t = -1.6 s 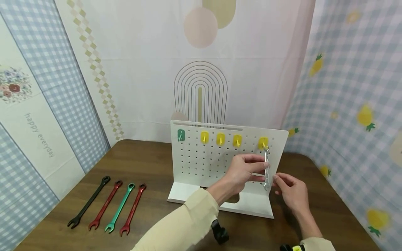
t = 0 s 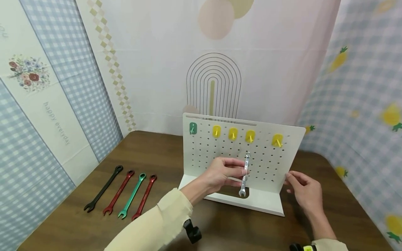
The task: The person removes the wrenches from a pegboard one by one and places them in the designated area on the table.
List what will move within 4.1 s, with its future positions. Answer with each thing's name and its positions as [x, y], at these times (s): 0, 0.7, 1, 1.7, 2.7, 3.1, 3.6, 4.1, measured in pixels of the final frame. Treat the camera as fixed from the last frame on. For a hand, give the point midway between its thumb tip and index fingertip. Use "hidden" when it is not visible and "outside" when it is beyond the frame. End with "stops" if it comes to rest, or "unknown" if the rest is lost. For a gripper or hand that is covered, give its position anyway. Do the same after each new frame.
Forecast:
small silver wrench: [245, 175] [221, 183] [214, 183] [193, 184] [165, 193] [163, 195] [162, 197] [168, 195]
left hand: [248, 169] [225, 177] [218, 177] [197, 178] [168, 187] [167, 190] [165, 191] [169, 187]

